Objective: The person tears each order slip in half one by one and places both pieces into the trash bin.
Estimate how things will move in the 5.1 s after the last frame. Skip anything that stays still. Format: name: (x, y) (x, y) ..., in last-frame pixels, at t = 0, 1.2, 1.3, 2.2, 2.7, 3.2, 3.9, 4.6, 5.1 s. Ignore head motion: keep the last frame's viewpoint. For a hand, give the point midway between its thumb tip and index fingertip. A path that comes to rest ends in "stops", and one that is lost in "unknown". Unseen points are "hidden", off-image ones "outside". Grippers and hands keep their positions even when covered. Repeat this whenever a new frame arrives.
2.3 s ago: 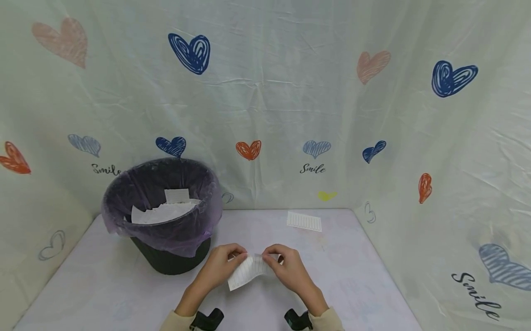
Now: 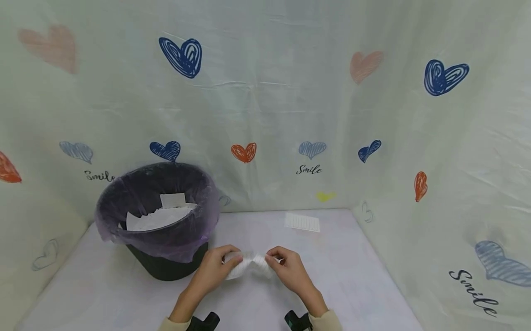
white order slip: (246, 264) (240, 263) (240, 264) (232, 256) (224, 262) (207, 272) (178, 243) (155, 223) (148, 220)
torn half of white order slip: hidden (267, 263) (267, 264) (269, 263) (264, 253) (256, 244) (231, 218) (213, 202) (203, 190)
left hand: (239, 260) (236, 254) (236, 253) (226, 251) (221, 253) (207, 260) (173, 236) (149, 216) (147, 209)
right hand: (262, 259) (269, 257) (270, 257) (271, 255) (264, 244) (254, 234) (229, 209) (206, 191) (196, 179)

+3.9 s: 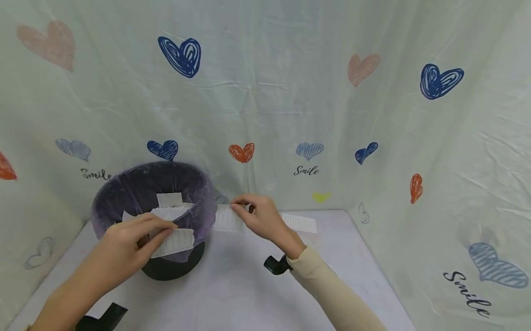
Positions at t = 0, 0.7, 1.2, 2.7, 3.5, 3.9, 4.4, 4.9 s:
white order slip: (174, 242) (152, 222) (145, 218) (131, 193) (133, 200) (138, 213) hidden hidden
torn half of white order slip: (228, 218) (210, 201) (200, 189) (182, 191) (182, 193) hidden hidden hidden
left hand: (169, 235) (145, 215) (143, 208) (119, 186) (118, 187) (117, 186) (144, 195) (192, 226)
right hand: (226, 209) (203, 191) (193, 179) (175, 178) (177, 180) (180, 176) (225, 180) (267, 201)

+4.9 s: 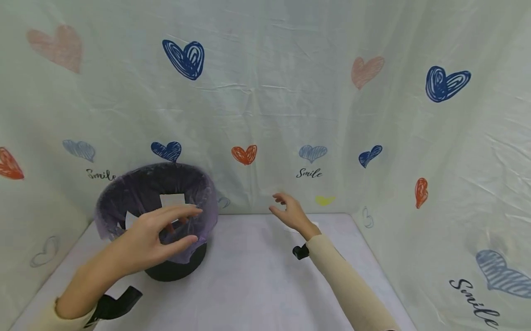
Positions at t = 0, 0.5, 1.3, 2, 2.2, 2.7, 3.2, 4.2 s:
white order slip: (315, 227) (315, 227) (294, 221) (290, 232) (288, 233) (279, 234) (248, 256) (245, 269)
left hand: (193, 228) (205, 238) (242, 261) (251, 272) (252, 274) (253, 278) (249, 267) (246, 263)
right hand: (269, 203) (292, 218) (306, 224) (298, 235) (297, 237) (286, 238) (264, 250) (258, 258)

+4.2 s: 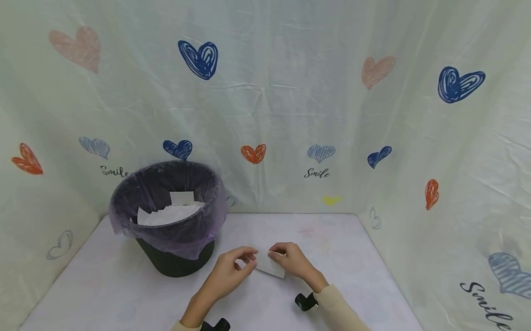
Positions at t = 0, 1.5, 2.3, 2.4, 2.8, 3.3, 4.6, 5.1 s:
white order slip: (267, 263) (252, 280) (249, 279) (250, 278) (249, 274) (246, 270) (239, 265) (237, 266)
left hand: (255, 261) (251, 268) (249, 264) (248, 263) (244, 263) (241, 258) (231, 256) (229, 257)
right hand: (265, 257) (253, 269) (253, 268) (255, 266) (260, 261) (261, 261) (266, 260) (268, 263)

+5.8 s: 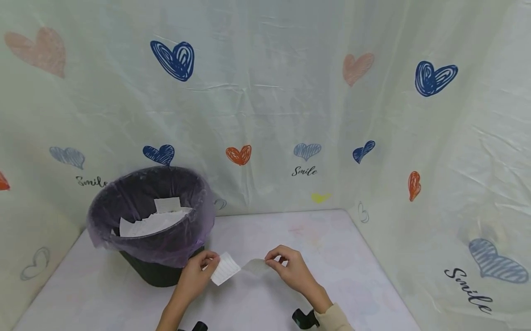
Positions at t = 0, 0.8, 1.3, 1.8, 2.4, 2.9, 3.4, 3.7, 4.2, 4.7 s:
white order slip: (225, 268) (226, 283) (219, 288) (205, 275) (179, 255) (153, 243) (132, 230) (124, 218) (118, 211) (118, 209)
torn half of white order slip: (254, 265) (262, 255) (254, 249) (241, 235) (224, 214) (206, 206) (191, 201) (184, 197) (174, 194) (171, 194)
left hand: (215, 261) (225, 270) (223, 276) (205, 265) (179, 248) (146, 235) (124, 219) (118, 204) (110, 196) (111, 194)
right hand: (262, 264) (265, 251) (255, 242) (242, 227) (227, 204) (209, 195) (192, 189) (185, 185) (176, 182) (172, 182)

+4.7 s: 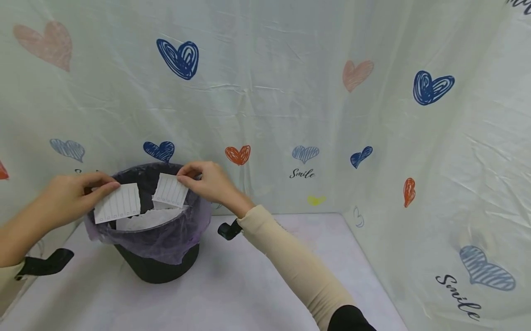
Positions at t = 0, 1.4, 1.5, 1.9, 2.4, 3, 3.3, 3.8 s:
left hand: (110, 189) (108, 190) (107, 190) (108, 191) (109, 193) (117, 198) (137, 205) (182, 220)
right hand: (172, 179) (172, 182) (171, 182) (172, 182) (173, 181) (188, 182) (202, 188) (221, 205)

